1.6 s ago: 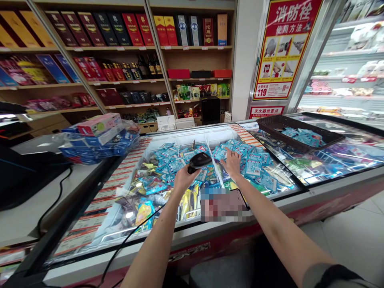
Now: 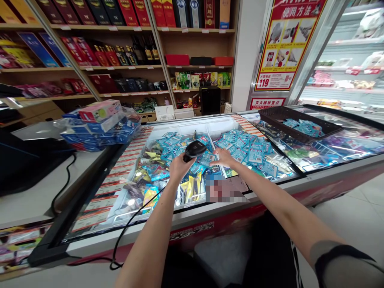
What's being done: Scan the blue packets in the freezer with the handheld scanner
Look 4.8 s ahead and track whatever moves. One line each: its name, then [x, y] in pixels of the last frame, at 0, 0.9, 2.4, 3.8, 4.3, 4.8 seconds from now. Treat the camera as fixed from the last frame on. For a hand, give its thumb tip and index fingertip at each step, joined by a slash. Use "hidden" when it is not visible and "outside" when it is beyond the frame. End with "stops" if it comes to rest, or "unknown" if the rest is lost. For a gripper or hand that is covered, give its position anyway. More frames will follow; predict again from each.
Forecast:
black handheld barcode scanner: [194, 150] [200, 151] [210, 152] [192, 150] [191, 150] [201, 151]
small blue packet: [214, 158] [221, 148] [224, 149] hidden hidden hidden
small blue packet: hidden hidden hidden [206, 154] [210, 151] [219, 145]
left hand: [196, 158]/[190, 157] [202, 160]/[196, 158] [212, 160]/[205, 159] [194, 158]/[190, 160] [194, 158]/[189, 160] [203, 159]/[198, 158]
right hand: [211, 164]/[214, 155] [224, 152]/[227, 144] [224, 153]/[227, 144] [205, 157]/[203, 149] [211, 149]/[214, 148] [222, 147]/[224, 144]

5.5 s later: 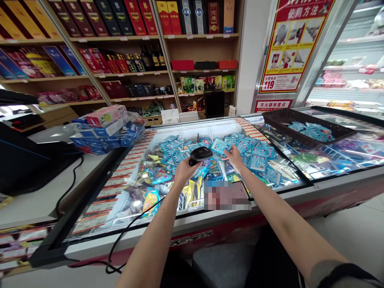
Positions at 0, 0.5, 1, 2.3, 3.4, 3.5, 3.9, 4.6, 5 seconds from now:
black handheld barcode scanner: [200, 154] [200, 154] [198, 154] [181, 152] [184, 154] [187, 155] [193, 156] [198, 155] [198, 156]
small blue packet: hidden hidden hidden [205, 153] [209, 153] [210, 153] [214, 152] [217, 149] [217, 149]
left hand: [202, 162]/[197, 163] [202, 163]/[197, 163] [200, 162]/[195, 163] [185, 159]/[181, 161] [186, 162]/[181, 163] [188, 163]/[183, 163] [194, 164]/[190, 165] [200, 164]/[194, 164] [201, 164]/[194, 165]
right hand: [224, 150]/[227, 148] [224, 151]/[227, 149] [225, 151]/[228, 143] [208, 154]/[205, 147] [215, 152]/[212, 151] [216, 152]/[215, 152] [220, 152]/[222, 148] [223, 150]/[226, 147] [223, 150]/[226, 147]

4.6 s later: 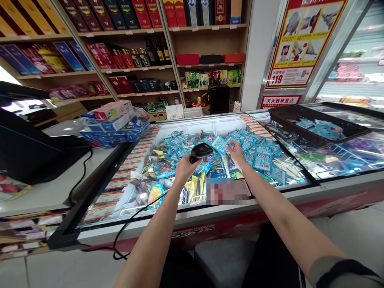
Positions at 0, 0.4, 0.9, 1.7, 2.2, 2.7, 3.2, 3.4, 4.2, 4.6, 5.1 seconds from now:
black handheld barcode scanner: [201, 151] [201, 152] [199, 150] [192, 149] [187, 148] [182, 149] [194, 150] [201, 150] [204, 150] [202, 149] [194, 147]
small blue packet: hidden hidden hidden hidden [211, 148] [202, 146] [217, 143] [217, 143] [218, 145] stops
right hand: [227, 146]/[230, 144] [226, 146]/[230, 144] [227, 148]/[226, 142] [225, 149]/[225, 145] [214, 147]/[211, 142] [202, 152]/[206, 145] [219, 149]/[222, 141] [219, 150]/[222, 142] [220, 150]/[222, 143] [220, 150]/[223, 141] [223, 150]/[223, 142]

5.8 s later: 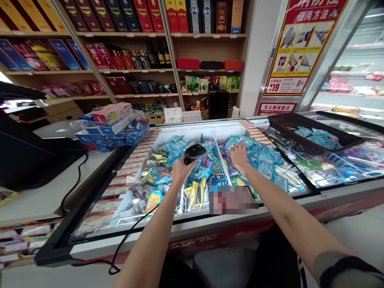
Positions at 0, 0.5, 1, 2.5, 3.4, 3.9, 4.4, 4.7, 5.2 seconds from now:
black handheld barcode scanner: [194, 152] [192, 152] [198, 156] [208, 157] [195, 157] [181, 157] [177, 157] [177, 157] [190, 160]
small blue packet: hidden [210, 159] [215, 158] [227, 152] [226, 153] hidden hidden hidden hidden
small blue packet: hidden hidden hidden hidden hidden hidden [195, 160] [196, 161] [213, 152]
left hand: [196, 160]/[191, 163] [194, 160]/[190, 163] [200, 164]/[195, 165] [210, 165]/[203, 165] [197, 165]/[192, 166] [183, 165]/[179, 169] [179, 165]/[176, 169] [180, 165]/[177, 169] [191, 168]/[187, 169]
right hand: [230, 153]/[229, 149] [211, 159]/[210, 157] [217, 163]/[217, 155] [226, 158]/[232, 149] [226, 157]/[229, 150] [209, 158]/[210, 159] [193, 165]/[194, 159] [195, 169]/[198, 157] [214, 159]/[217, 148]

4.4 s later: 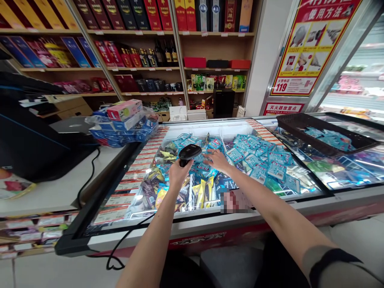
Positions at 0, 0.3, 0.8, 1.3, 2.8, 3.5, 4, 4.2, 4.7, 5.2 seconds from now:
black handheld barcode scanner: [189, 153] [190, 153] [202, 157] [219, 156] [203, 152] [212, 152] [220, 151] [222, 152] [223, 153] [219, 151]
small blue packet: [206, 157] [206, 158] [223, 150] [232, 150] hidden hidden hidden hidden hidden hidden
small blue packet: hidden hidden hidden hidden [222, 154] [232, 152] stops
left hand: [192, 161]/[188, 165] [192, 161]/[188, 166] [204, 165]/[199, 165] [221, 164]/[214, 164] [206, 159]/[201, 161] [214, 161]/[208, 161] [222, 159]/[216, 160] [224, 159]/[217, 160] [225, 160]/[218, 160] [222, 159]/[215, 159]
right hand: [204, 162]/[204, 156] [205, 166]/[208, 154] [225, 156]/[227, 146] [233, 157]/[234, 145] [220, 157]/[218, 152] [231, 157]/[233, 147] stops

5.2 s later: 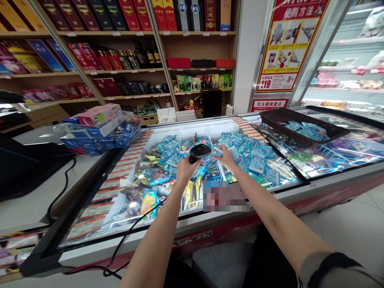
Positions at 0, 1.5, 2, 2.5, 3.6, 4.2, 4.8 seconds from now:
black handheld barcode scanner: [199, 152] hidden [163, 157] [191, 155] [192, 153] [183, 155] [172, 157]
small blue packet: hidden [183, 157] [193, 152] [214, 147] [215, 149] [214, 148] hidden
right hand: [214, 156]/[217, 146] [179, 160]/[185, 153] [197, 151]/[201, 148] [216, 150]/[219, 149] [218, 150]/[218, 143] [212, 155]/[210, 152] [194, 160]/[193, 153]

